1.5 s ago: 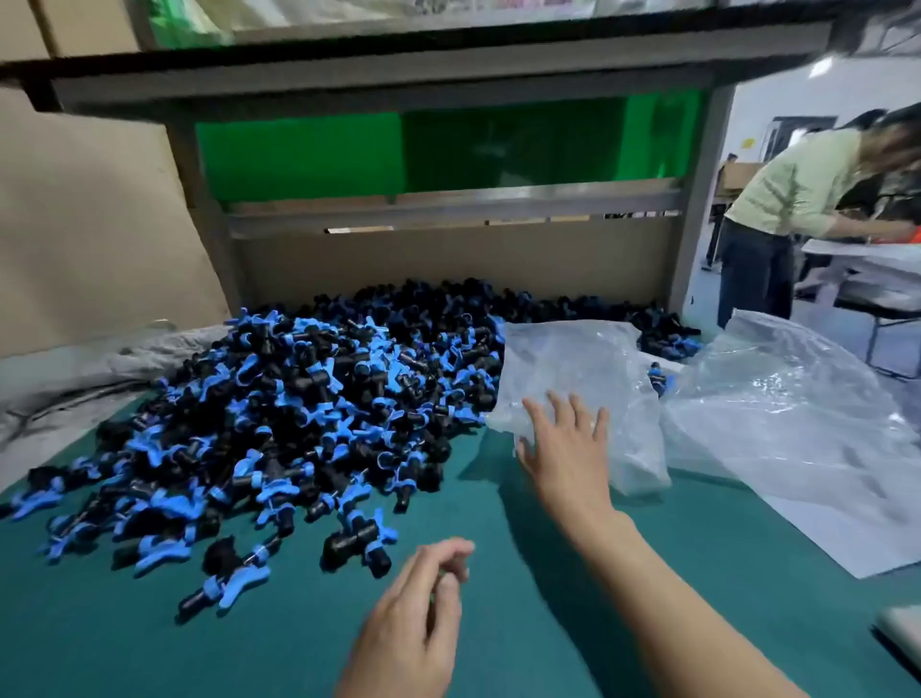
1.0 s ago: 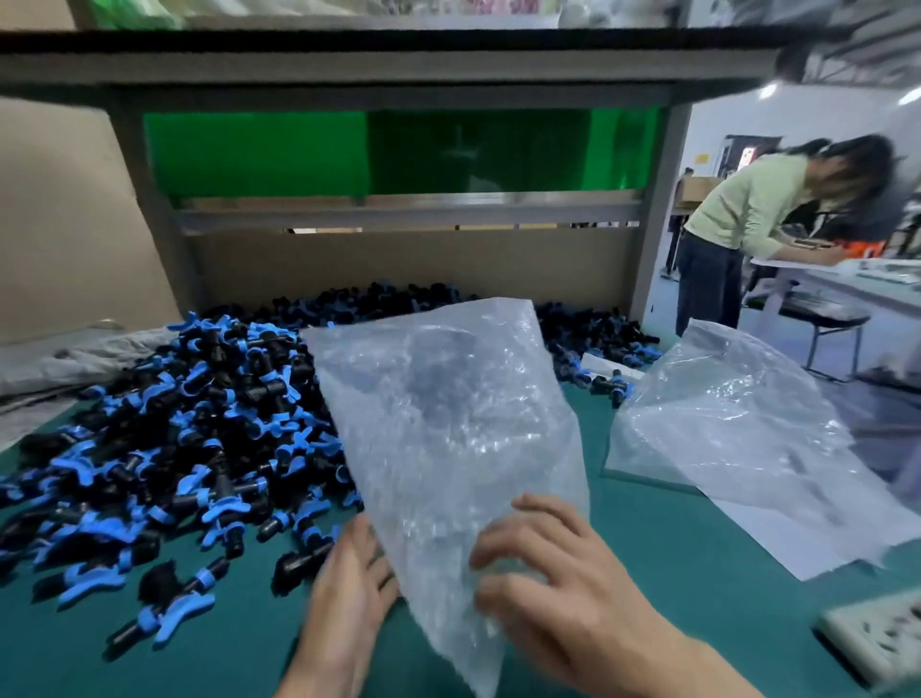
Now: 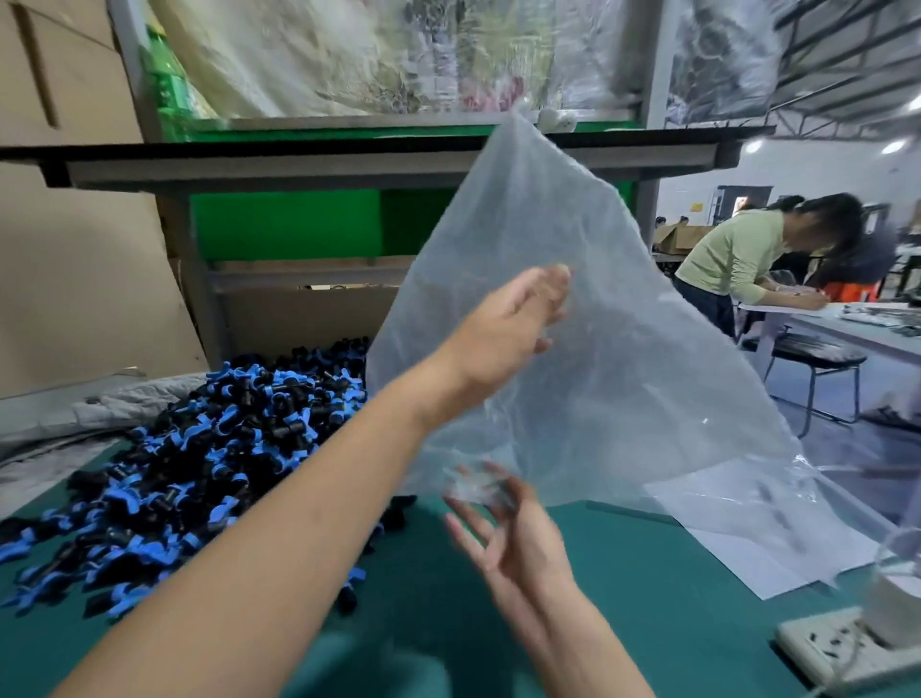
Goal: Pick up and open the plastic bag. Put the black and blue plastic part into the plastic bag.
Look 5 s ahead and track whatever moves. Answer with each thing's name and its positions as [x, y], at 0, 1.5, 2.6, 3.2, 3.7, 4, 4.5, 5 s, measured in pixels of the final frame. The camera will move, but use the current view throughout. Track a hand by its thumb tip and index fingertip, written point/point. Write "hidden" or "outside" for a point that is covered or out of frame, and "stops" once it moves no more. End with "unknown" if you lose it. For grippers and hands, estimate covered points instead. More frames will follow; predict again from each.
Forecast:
clear plastic zip bag: [568, 345] [582, 515] [578, 507] [577, 505] [585, 500] [578, 503] stops
black and blue plastic valve: hidden hidden [349, 487] [347, 452] [478, 455] [443, 506] [459, 497] [548, 501]
left hand: [566, 274]/[580, 277] [370, 534]/[331, 487] [368, 495]/[357, 482] [356, 467]/[367, 474] [464, 480]/[466, 442] [460, 509]/[458, 480] [447, 505]/[461, 481] [383, 474]/[401, 463]
right hand: [495, 482]/[479, 470] [442, 516]/[444, 496] [495, 461]/[484, 442] [499, 454]/[490, 432] [512, 447]/[494, 425] [500, 448]/[482, 426] [499, 451]/[481, 432] [495, 453]/[477, 433]

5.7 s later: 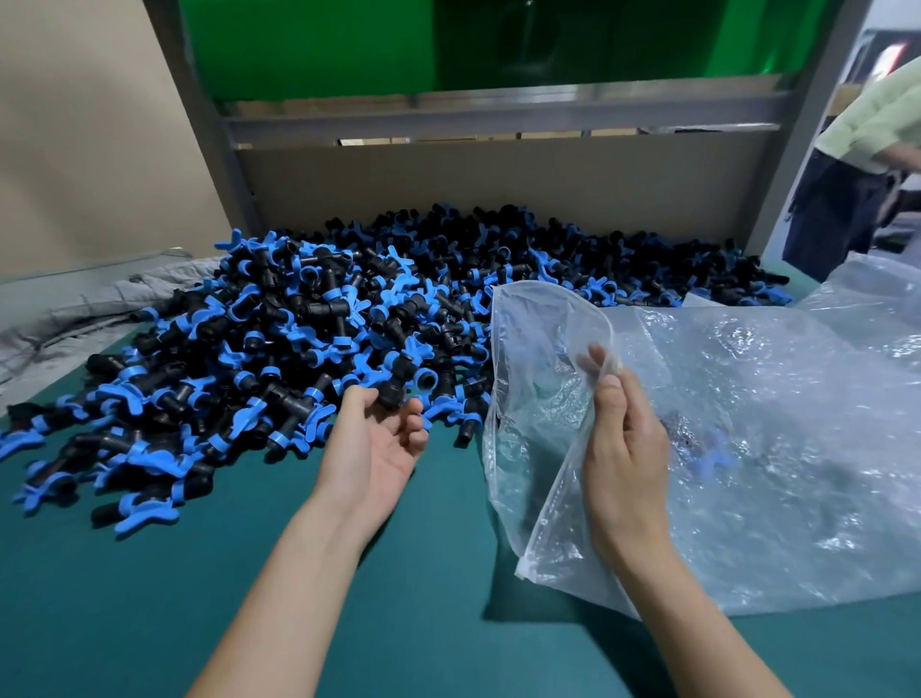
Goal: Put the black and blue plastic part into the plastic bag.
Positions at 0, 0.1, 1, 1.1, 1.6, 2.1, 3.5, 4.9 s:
clear plastic zip bag: [712, 449] [713, 449] [736, 446] [733, 444] [716, 455] [712, 454] [710, 455] [718, 459]
black and blue plastic valve: [401, 383] [393, 393] [587, 401] [683, 419] [694, 461] [694, 461] [694, 461] hidden
black and blue plastic valve: [375, 465] [375, 465] [375, 465] [375, 465] [356, 449] [351, 443] [401, 389] [679, 452]
left hand: [382, 390]/[401, 395] [392, 390]/[414, 394] [577, 417]/[580, 401] [609, 419]/[607, 392] [429, 450]/[416, 427] [404, 440]/[394, 393] [390, 396]/[397, 401] [422, 486]/[416, 456]
right hand: [613, 375]/[585, 350] [614, 374]/[582, 354] [633, 379]/[597, 362] [633, 379]/[598, 356] [602, 386]/[577, 355] [601, 384]/[566, 375] [607, 382]/[573, 378] [582, 394]/[563, 361]

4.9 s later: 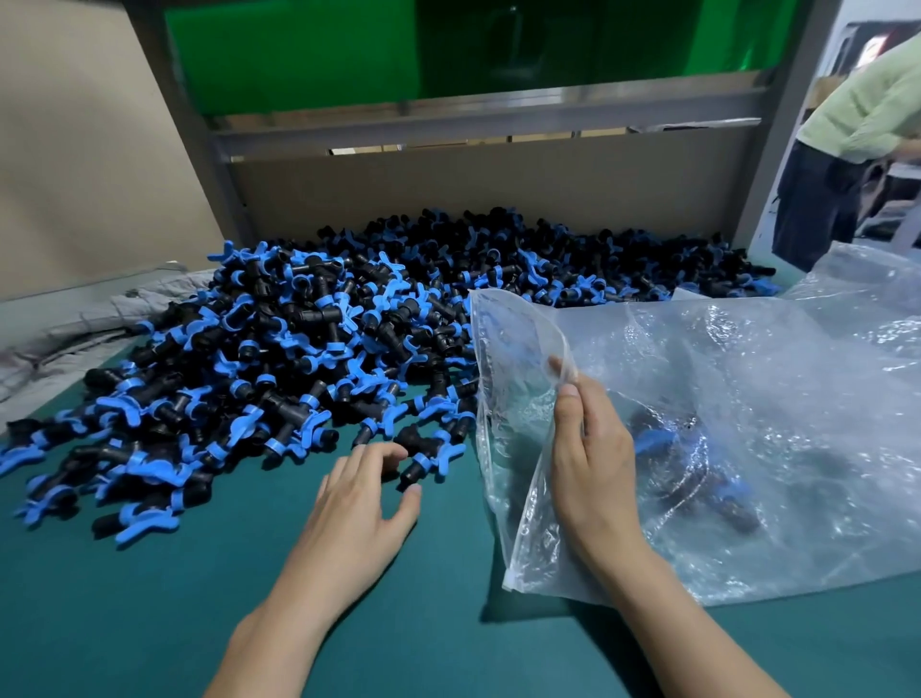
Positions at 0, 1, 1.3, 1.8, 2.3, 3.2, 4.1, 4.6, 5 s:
black and blue plastic valve: [427, 452] [455, 409] [527, 411] [649, 431] [649, 431] hidden hidden hidden hidden
black and blue plastic valve: [443, 410] [443, 410] [443, 410] [443, 410] [447, 411] [556, 425] [556, 425] hidden hidden
black and blue plastic valve: hidden hidden hidden hidden hidden [394, 383] [457, 384] [636, 410] hidden
left hand: [417, 484]/[410, 456] [421, 439]/[424, 427] [504, 434]/[514, 418] [479, 402]/[501, 392] [448, 416]/[441, 394] [392, 384]/[378, 384] [414, 394]/[425, 374] [566, 372]/[602, 382] [367, 420]/[376, 404]
right hand: [570, 389]/[551, 357] [578, 383]/[555, 350] [584, 377]/[557, 345] [576, 383]/[547, 369] [570, 387]/[540, 371] [597, 376]/[574, 341] [590, 378]/[562, 345] [592, 381]/[566, 343] [561, 389]/[535, 363]

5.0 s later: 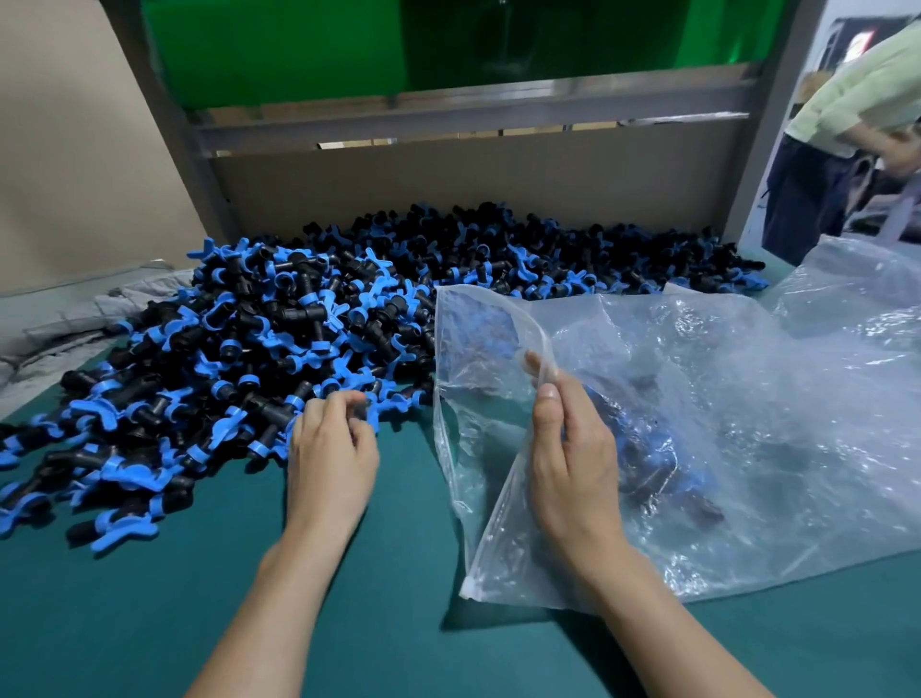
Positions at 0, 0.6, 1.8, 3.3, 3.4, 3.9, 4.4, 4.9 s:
clear plastic zip bag: [679, 443] [671, 447] [656, 444] [662, 445] [659, 445] stops
black and blue plastic valve: [367, 409] [394, 425] [380, 375] hidden hidden hidden hidden hidden
black and blue plastic valve: hidden hidden hidden [348, 413] [349, 415] [402, 414] [366, 383] [332, 404]
left hand: [352, 421]/[361, 404] [372, 423]/[385, 409] [359, 394]/[361, 379] [366, 434]/[349, 401] [358, 438]/[344, 396] [408, 433]/[393, 425] [343, 403]/[351, 407] [361, 409]/[367, 400]
right hand: [548, 387]/[522, 360] [555, 385]/[530, 354] [556, 386]/[530, 354] [536, 393]/[520, 408] [532, 393]/[515, 406] [533, 396]/[517, 408] [533, 392]/[513, 401] [533, 391]/[508, 404]

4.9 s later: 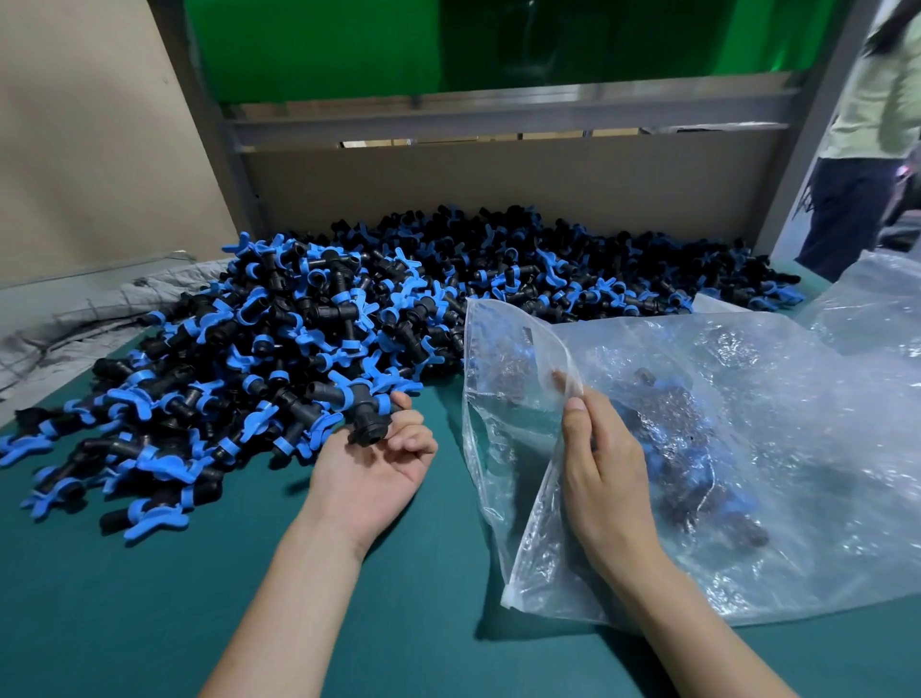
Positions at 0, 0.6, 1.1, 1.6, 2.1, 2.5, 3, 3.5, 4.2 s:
clear plastic zip bag: [698, 463] [707, 464] [729, 457] [712, 464] [698, 463] [704, 464] [705, 465] [707, 464] [729, 459]
black and blue plastic valve: [367, 404] [483, 398] hidden hidden hidden hidden hidden hidden hidden
black and blue plastic valve: hidden hidden hidden hidden [317, 405] [421, 387] [403, 376] [455, 376] hidden
left hand: [395, 410]/[402, 401] [437, 389]/[452, 403] [535, 371]/[547, 362] [339, 421]/[320, 392] [346, 424]/[332, 403] [375, 367]/[392, 370] [388, 389]/[415, 406] [424, 388]/[442, 397] [580, 380]/[599, 387]
right hand: [573, 400]/[545, 412] [584, 398]/[560, 400] [610, 393]/[584, 354] [573, 405]/[548, 397] [554, 414]/[551, 440] [556, 413]/[544, 433] [558, 411]/[543, 429] [568, 401]/[548, 417] [603, 395]/[571, 368]

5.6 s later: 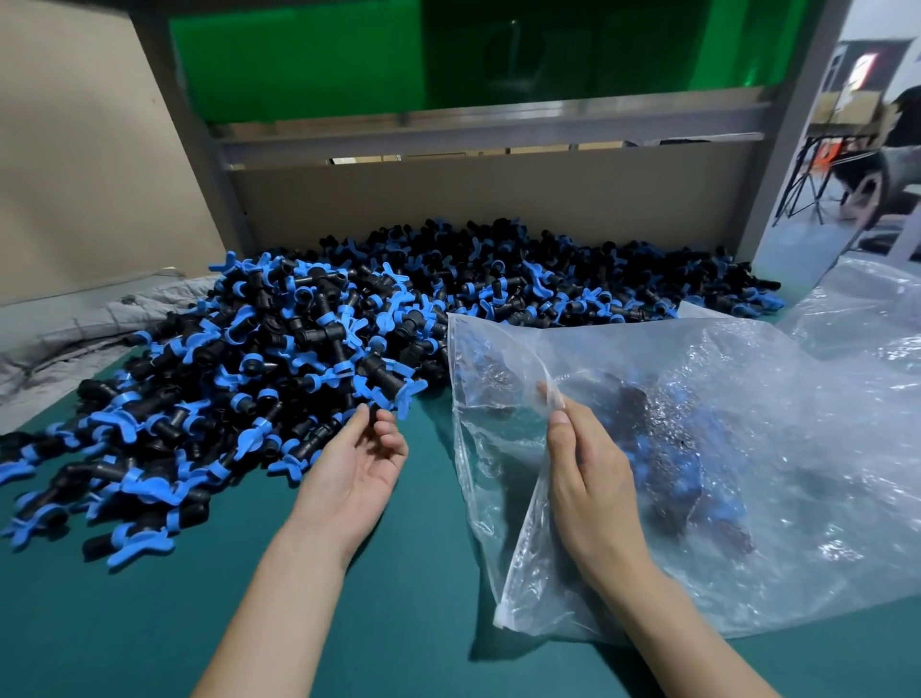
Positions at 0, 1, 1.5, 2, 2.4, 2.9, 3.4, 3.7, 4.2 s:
clear plastic zip bag: [691, 475] [706, 472] [711, 473] [694, 477] [687, 477] stops
black and blue plastic valve: [386, 384] [516, 402] hidden hidden hidden hidden hidden hidden hidden
black and blue plastic valve: hidden hidden hidden hidden [374, 408] [378, 409] [379, 406] [383, 411] [491, 441]
left hand: [369, 407]/[381, 408] [476, 403]/[485, 393] [468, 402]/[485, 395] [354, 441]/[341, 409] [356, 441]/[345, 429] [346, 413]/[334, 426] [366, 411]/[370, 412] [371, 407]/[378, 408] [457, 426]/[472, 424]
right hand: [559, 416]/[537, 416] [580, 401]/[544, 387] [578, 405]/[548, 375] [555, 415]/[530, 425] [552, 419]/[530, 416] [554, 420]/[533, 425] [549, 419]/[532, 436] [550, 419]/[528, 415] [554, 417]/[530, 424]

